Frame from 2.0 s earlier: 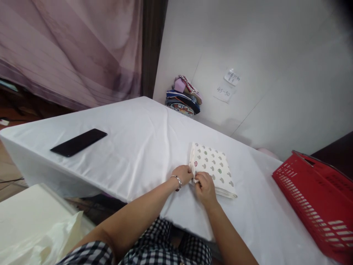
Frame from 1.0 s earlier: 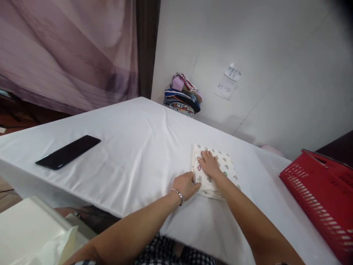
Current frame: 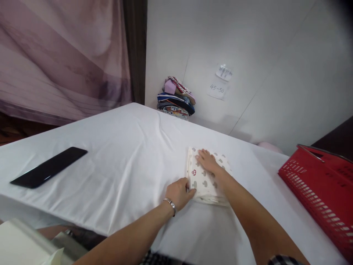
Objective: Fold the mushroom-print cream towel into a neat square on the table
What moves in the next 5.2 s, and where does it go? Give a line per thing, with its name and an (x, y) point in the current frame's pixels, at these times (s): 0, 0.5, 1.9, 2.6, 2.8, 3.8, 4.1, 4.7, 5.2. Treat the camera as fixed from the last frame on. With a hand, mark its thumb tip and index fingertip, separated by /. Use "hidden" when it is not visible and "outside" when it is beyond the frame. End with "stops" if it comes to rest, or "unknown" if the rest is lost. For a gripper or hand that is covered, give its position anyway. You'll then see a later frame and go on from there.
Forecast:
cream mushroom-print towel: (209, 176) (209, 176) (209, 176) (209, 176) (216, 177) (231, 188) (205, 186) (205, 169) (206, 168)
left hand: (193, 190)/(188, 190) (193, 190)/(188, 191) (195, 195)/(192, 193) (195, 185)/(189, 175) (203, 188)/(195, 180) (199, 171)/(203, 163) (214, 137)/(207, 110) (222, 138)/(220, 126) (206, 198)/(218, 188)
right hand: (198, 157)/(200, 151) (212, 160)/(213, 155) (195, 181)/(196, 170) (207, 204)/(203, 186) (206, 210)/(205, 188) (266, 216)/(267, 199) (280, 200)/(268, 181) (235, 182)/(234, 177) (234, 180)/(231, 178)

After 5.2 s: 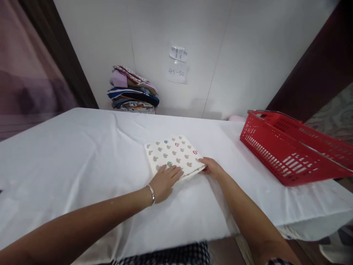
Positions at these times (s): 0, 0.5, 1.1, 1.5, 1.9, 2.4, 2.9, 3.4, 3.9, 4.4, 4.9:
cream mushroom-print towel: (174, 158) (168, 164) (168, 162) (168, 161) (167, 161) (168, 162) (167, 162) (167, 161) (167, 163) stops
left hand: (173, 187)/(184, 173) (163, 189)/(168, 178) (187, 186)/(190, 183) (183, 186)/(189, 185) (183, 187)/(188, 186) (183, 188)/(189, 187) (183, 189)/(189, 188) (183, 189)/(189, 188) (183, 189)/(189, 188) (186, 192)/(190, 190) (143, 180)/(147, 173)
right hand: (198, 160)/(197, 159) (198, 178)/(201, 168) (196, 177)/(195, 172) (197, 176)/(196, 173) (195, 165)/(194, 167) (191, 164)/(191, 166) (190, 164)/(193, 168) (190, 164)/(192, 167) (190, 164)/(192, 166) (190, 166)/(190, 165) (178, 191)/(177, 183)

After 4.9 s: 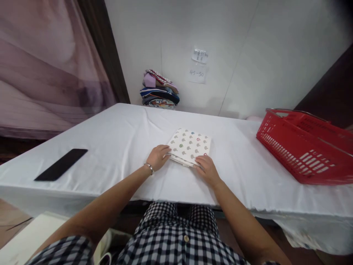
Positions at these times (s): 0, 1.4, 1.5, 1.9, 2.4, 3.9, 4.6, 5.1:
cream mushroom-print towel: (189, 147) (187, 147) (187, 147) (187, 146) (188, 144) (193, 163) (189, 157) (185, 150)
left hand: (170, 155)/(172, 151) (165, 157)/(175, 150) (166, 156)/(177, 150) (167, 155)/(178, 148) (176, 155)/(184, 146) (177, 119)/(181, 106) (174, 133)/(172, 132) (169, 130)/(169, 130)
right hand: (196, 165)/(195, 161) (198, 169)/(191, 159) (197, 168)/(189, 159) (195, 165)/(187, 157) (199, 160)/(189, 150) (223, 128)/(234, 107) (200, 139)/(205, 134) (185, 136)/(185, 131)

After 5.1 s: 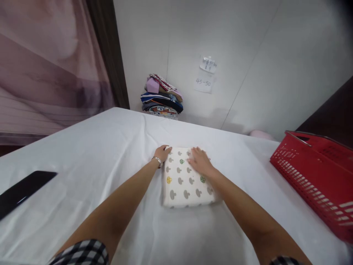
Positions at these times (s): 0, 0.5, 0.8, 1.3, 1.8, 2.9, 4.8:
cream mushroom-print towel: (189, 175) (191, 175) (192, 174) (190, 175) (190, 177) (202, 172) (201, 171)
left hand: (171, 148)/(170, 147) (168, 146)/(168, 151) (169, 159)/(166, 161) (170, 163)/(166, 157) (172, 165)/(164, 159) (180, 176)/(174, 182) unknown
right hand: (190, 158)/(191, 150) (172, 181)/(173, 168) (163, 186)/(167, 170) (202, 168)/(202, 162) (201, 158)/(204, 158) (214, 201)/(205, 187) (219, 185)/(217, 178)

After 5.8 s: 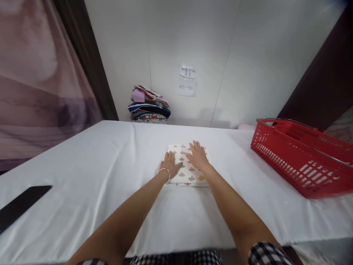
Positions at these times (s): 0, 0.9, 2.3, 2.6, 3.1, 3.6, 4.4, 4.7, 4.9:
left hand: (181, 162)/(174, 154) (180, 155)/(174, 149) (176, 174)/(177, 167) (177, 193)/(179, 183) (175, 192)/(179, 181) (173, 191)/(177, 184) (173, 188)/(176, 188) stops
right hand: (186, 155)/(189, 147) (199, 151)/(203, 146) (192, 192)/(190, 179) (214, 186)/(212, 175) (221, 181)/(219, 170) (222, 181)/(219, 170) (176, 169)/(174, 161) (172, 162)/(170, 158) (168, 152)/(170, 148)

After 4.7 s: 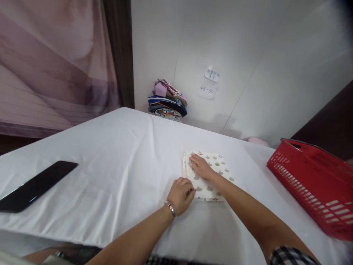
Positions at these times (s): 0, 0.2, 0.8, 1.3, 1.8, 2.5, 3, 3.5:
right hand: (191, 164)/(188, 159) (187, 152)/(188, 149) (189, 153)/(186, 151) (192, 154)/(188, 153) (189, 156)/(189, 157) (188, 155)/(187, 157) unknown

